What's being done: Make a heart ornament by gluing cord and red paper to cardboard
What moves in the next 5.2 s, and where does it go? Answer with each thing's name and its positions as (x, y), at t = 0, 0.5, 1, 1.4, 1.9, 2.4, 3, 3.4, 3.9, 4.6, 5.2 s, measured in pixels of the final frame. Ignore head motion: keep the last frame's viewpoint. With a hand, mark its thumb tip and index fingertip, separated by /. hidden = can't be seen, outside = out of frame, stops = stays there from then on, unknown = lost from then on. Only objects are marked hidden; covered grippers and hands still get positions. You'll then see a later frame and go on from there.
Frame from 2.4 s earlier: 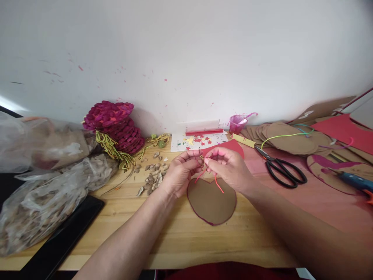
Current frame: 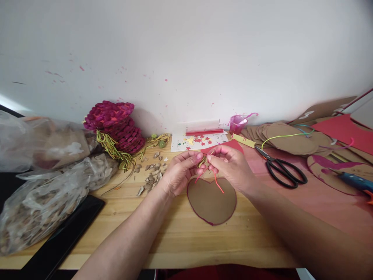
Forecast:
yellow-green cord: (203, 161) (204, 163) (205, 164) (205, 162) (205, 159) (207, 161) (211, 164) (215, 167) (212, 162) (208, 163) (203, 162)
left hand: (203, 154)/(202, 156) (205, 155)/(201, 158) (206, 158)/(199, 160) (206, 160)/(199, 161) (206, 158)/(198, 160) (207, 159)/(199, 162) (212, 162)/(206, 167) (219, 170)/(211, 172) (214, 164)/(206, 167) (212, 162)/(208, 154) (206, 157)/(203, 151)
right hand: (206, 156)/(211, 159) (205, 158)/(210, 159) (205, 156)/(210, 160) (205, 157)/(210, 159) (209, 152)/(210, 155) (212, 151)/(218, 154) (223, 140)/(228, 147) (223, 141)/(228, 147) (224, 139)/(227, 145) (209, 155)/(212, 155) (215, 148)/(216, 150)

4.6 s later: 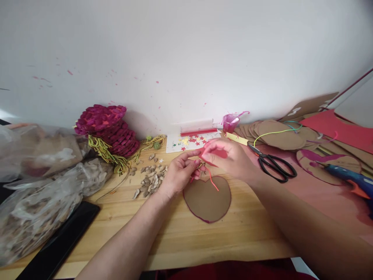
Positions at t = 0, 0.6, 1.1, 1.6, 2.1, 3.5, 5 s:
yellow-green cord: (201, 163) (197, 162) (197, 163) (196, 162) (196, 161) (196, 152) (197, 162)
left hand: (205, 161)/(201, 153) (199, 156)/(196, 151) (197, 156)/(196, 152) (197, 156)/(196, 152) (196, 155)/(195, 151) (191, 154)/(188, 157) (200, 157)/(200, 161)
right hand: (202, 154)/(205, 154) (207, 148)/(209, 149) (202, 156)/(205, 157) (202, 154)/(203, 151) (203, 155)/(206, 157) (212, 140)/(217, 148) (200, 155)/(201, 157)

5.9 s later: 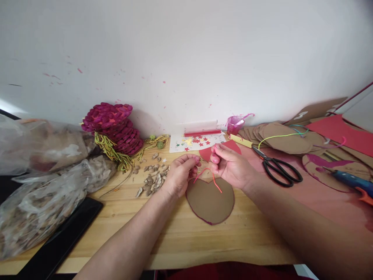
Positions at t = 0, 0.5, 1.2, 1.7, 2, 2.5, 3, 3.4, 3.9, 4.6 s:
yellow-green cord: (200, 164) (200, 164) (201, 163) (200, 163) (200, 164) (200, 164) (203, 168) (206, 162) (207, 164) (209, 157)
left hand: (202, 158)/(199, 160) (201, 157)/(197, 159) (209, 164)/(205, 164) (201, 158)/(198, 160) (201, 158)/(198, 159) (202, 156)/(198, 157) (205, 157)/(212, 169) (206, 166)/(207, 176) (198, 153)/(200, 153) (205, 162)/(204, 173)
right hand: (213, 146)/(216, 153) (209, 164)/(203, 155) (209, 154)/(208, 152) (207, 163)/(206, 161) (208, 161)/(207, 161) (212, 160)/(211, 166) (216, 157)/(215, 164) (218, 154)/(217, 159) (217, 155)/(216, 161) (222, 147)/(219, 151)

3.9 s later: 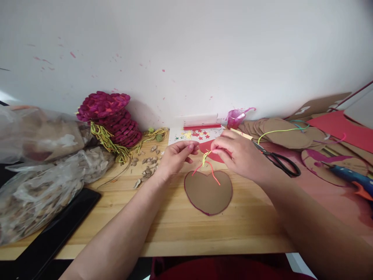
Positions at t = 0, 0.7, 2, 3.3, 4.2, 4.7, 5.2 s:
yellow-green cord: (206, 156) (208, 149) (210, 141) (184, 139) (196, 144) (202, 149) (212, 158)
black scissors: (274, 159) (274, 159) (274, 159) (274, 159) (272, 160) (316, 181) (247, 189)
left hand: (197, 145)/(199, 145) (204, 154)/(203, 165) (210, 157)/(208, 169) (190, 138)/(194, 140) (203, 144)/(207, 149) (209, 150)/(213, 158) (220, 161)/(218, 170)
right hand: (217, 147)/(215, 153) (222, 139)/(219, 143) (224, 140)/(223, 141) (200, 173)/(197, 178) (279, 167)/(286, 167) (289, 189)/(297, 191) (235, 195)/(250, 195)

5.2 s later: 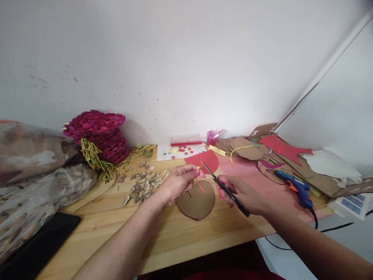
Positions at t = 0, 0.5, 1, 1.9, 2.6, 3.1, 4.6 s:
black scissors: (224, 187) (221, 191) (232, 182) (253, 177) stops
left hand: (204, 169)/(203, 177) (204, 171)/(203, 179) (202, 167)/(204, 174) (205, 180)/(202, 159) (199, 169)/(197, 173) (200, 171)/(198, 174) (194, 161)/(191, 167)
right hand: (217, 196)/(227, 194) (210, 198)/(225, 194) (221, 183)/(234, 188) (194, 167)/(198, 174) (198, 158)/(199, 162) (201, 156)/(203, 160) (209, 146)/(208, 156)

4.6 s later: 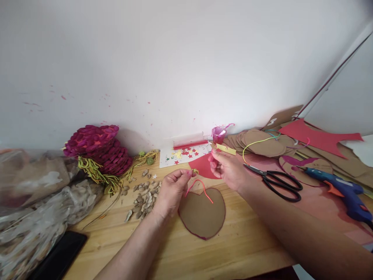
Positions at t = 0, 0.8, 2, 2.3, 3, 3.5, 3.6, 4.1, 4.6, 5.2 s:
yellow-green cord: (196, 172) (203, 165) (194, 183) (196, 187) (191, 168) (178, 168) (178, 168) (178, 183) (171, 208) (171, 208)
left hand: (194, 170)/(194, 176) (199, 174)/(200, 178) (190, 169)/(191, 180) (186, 165)/(195, 173) (190, 169)/(185, 172) (178, 169)/(176, 171) (176, 169)/(176, 170) (176, 181)/(176, 184) (180, 185)/(176, 197) (194, 184)/(193, 185)
right hand: (211, 149)/(212, 161) (200, 164)/(201, 172) (191, 184)/(191, 182) (196, 172)/(199, 177) (203, 161)/(206, 163) (204, 168)/(204, 172) (201, 175)/(202, 177) (199, 184)/(202, 179) (200, 182)/(202, 183) (195, 179)/(197, 180)

